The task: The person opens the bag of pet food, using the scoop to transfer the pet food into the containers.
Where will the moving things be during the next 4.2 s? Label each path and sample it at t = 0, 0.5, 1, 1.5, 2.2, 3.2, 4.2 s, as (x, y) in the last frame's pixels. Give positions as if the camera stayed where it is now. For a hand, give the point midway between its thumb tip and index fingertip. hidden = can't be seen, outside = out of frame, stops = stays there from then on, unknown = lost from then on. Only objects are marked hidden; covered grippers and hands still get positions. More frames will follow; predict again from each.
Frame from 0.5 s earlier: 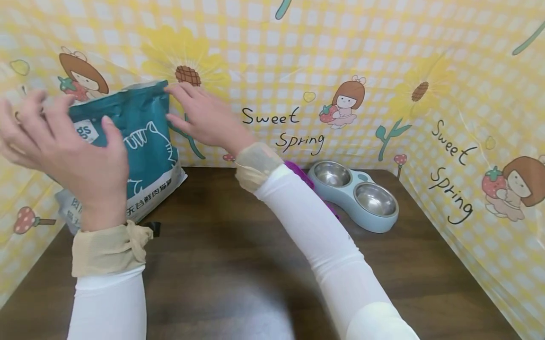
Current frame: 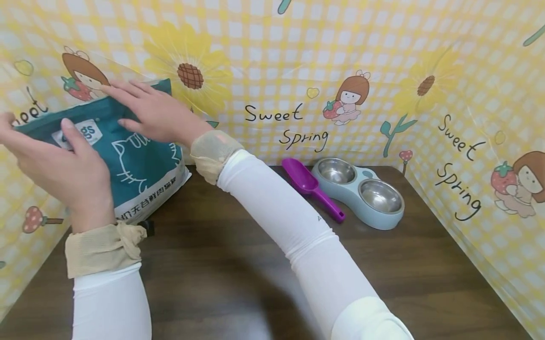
teal and white pet food bag: (121, 159) (114, 159) (121, 160) (143, 161) (160, 160) (166, 164) (189, 164)
left hand: (24, 112) (24, 112) (41, 109) (74, 110) (103, 112) (139, 109) (174, 91)
right hand: (105, 103) (116, 106) (129, 109) (152, 109) (181, 109) (183, 113) (199, 108)

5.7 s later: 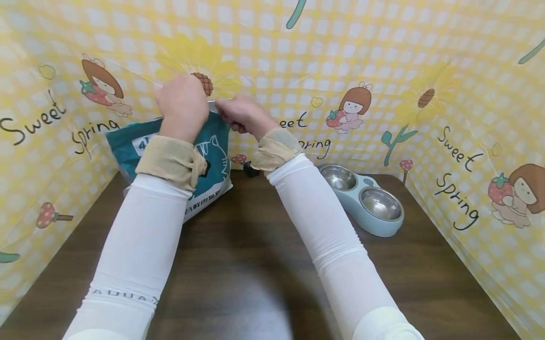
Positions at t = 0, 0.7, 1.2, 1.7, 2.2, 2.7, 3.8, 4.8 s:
teal and white pet food bag: (204, 165) (204, 166) (204, 166) (184, 165) stops
left hand: (189, 98) (178, 95) (184, 98) (167, 113) (161, 113) (144, 100) (133, 117) (137, 112)
right hand: (216, 114) (221, 117) (220, 114) (200, 122) (193, 125) (200, 127) stops

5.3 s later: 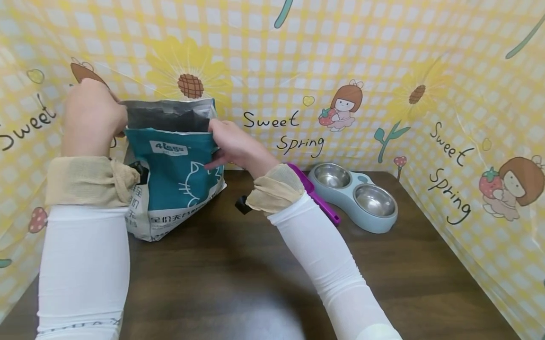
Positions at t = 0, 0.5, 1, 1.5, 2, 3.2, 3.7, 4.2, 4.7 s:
teal and white pet food bag: (169, 170) (154, 163) (170, 185) (186, 194) (188, 190) (187, 193) (185, 192) (182, 190) (188, 194)
left hand: (111, 113) (106, 101) (160, 141) (190, 174) (184, 158) (187, 158) (174, 169) (174, 167) (185, 178)
right hand: (196, 133) (182, 137) (199, 180) (214, 203) (221, 210) (214, 215) (209, 210) (203, 206) (212, 218)

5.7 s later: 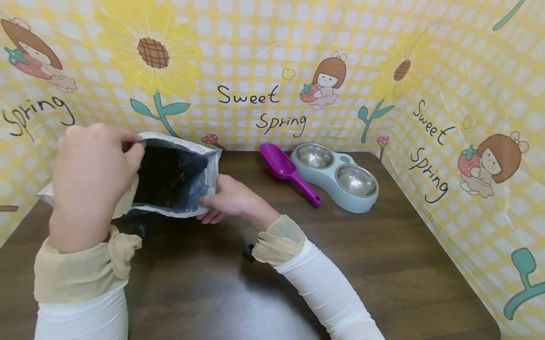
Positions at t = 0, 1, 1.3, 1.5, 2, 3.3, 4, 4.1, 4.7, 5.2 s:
purple plastic scoop: (287, 171) (287, 171) (287, 171) (287, 171) (287, 171) (285, 171) (289, 166) (294, 160) (311, 156) (306, 159)
left hand: (133, 144) (147, 146) (147, 145) (146, 145) (145, 144) (149, 147) stops
right hand: (192, 200) (199, 189) (204, 183) (229, 170) (289, 164) (294, 192) (298, 181) (301, 177) (312, 174) (318, 179)

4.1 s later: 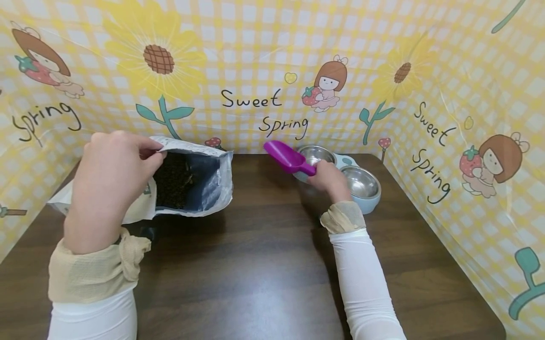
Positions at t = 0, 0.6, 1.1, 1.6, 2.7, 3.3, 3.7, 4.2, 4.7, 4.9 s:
teal and white pet food bag: (158, 182) (157, 183) (157, 184) (158, 183) (159, 183) (159, 185) (151, 185) (141, 183) (144, 177) (148, 182)
purple plastic scoop: (296, 162) (313, 158) (308, 161) (295, 167) (279, 154) (273, 176) (245, 195) (229, 198) (231, 190) (226, 198)
light blue double pet bowl: (339, 177) (339, 177) (335, 178) (327, 178) (318, 178) stops
left hand: (156, 150) (156, 150) (157, 152) (157, 153) (159, 151) (160, 159) (143, 159) (121, 150) (110, 133) (129, 151)
right hand: (303, 179) (315, 176) (321, 181) (313, 184) (292, 177) (303, 193) (271, 206) (255, 214) (252, 209) (255, 212)

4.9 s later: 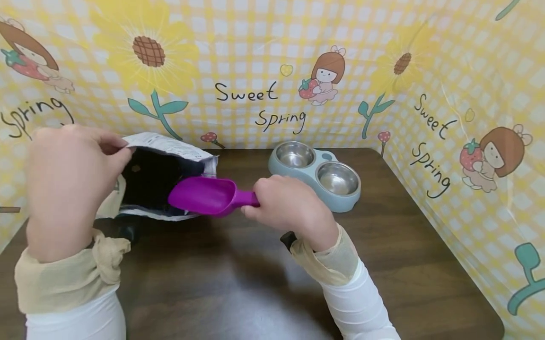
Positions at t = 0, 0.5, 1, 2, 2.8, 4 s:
teal and white pet food bag: (138, 179) (145, 183) (151, 177) (150, 180) stops
purple plastic scoop: (215, 196) (211, 195) (218, 182) (199, 185) (188, 185) (189, 196)
left hand: (117, 148) (140, 164) (149, 152) (148, 159) (149, 160) (154, 161)
right hand: (249, 209) (240, 210) (241, 198) (219, 193) (207, 191) (199, 201)

